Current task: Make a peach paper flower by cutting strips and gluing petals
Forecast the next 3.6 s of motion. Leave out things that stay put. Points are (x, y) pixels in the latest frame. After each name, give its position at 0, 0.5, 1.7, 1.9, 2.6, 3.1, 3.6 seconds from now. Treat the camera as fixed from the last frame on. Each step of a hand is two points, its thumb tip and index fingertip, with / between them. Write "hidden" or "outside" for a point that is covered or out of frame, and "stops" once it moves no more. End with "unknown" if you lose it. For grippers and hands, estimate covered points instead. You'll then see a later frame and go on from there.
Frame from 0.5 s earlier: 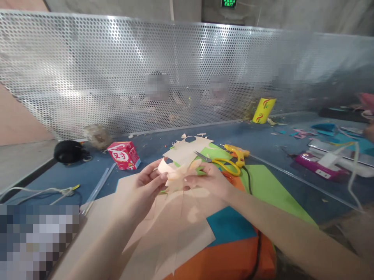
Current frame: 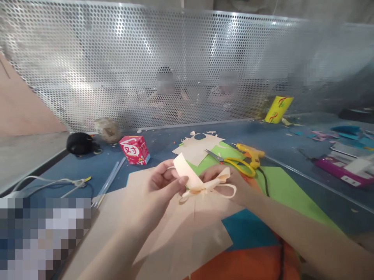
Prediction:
peach paper flower with looped petals: (204, 186) (207, 191) (198, 181) (197, 182) (197, 180) (198, 178) (199, 177)
left hand: (186, 177)/(184, 165) (188, 183)/(185, 173) (184, 169)/(172, 152) (185, 170)/(171, 150) (198, 177)/(181, 161) (200, 174)/(187, 169) (199, 176)/(182, 163)
right hand: (208, 189)/(207, 186) (216, 189)/(208, 185) (200, 178)/(207, 184) (199, 180)/(206, 185) (199, 176)/(208, 182) (199, 175)/(208, 180) (200, 174)/(206, 178)

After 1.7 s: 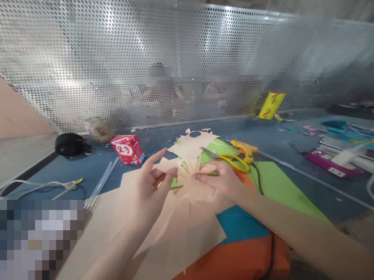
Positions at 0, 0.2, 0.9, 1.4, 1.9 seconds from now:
left hand: (177, 167)/(165, 150) (178, 168)/(164, 149) (191, 174)/(175, 159) (193, 171)/(181, 167) (192, 173)/(176, 161)

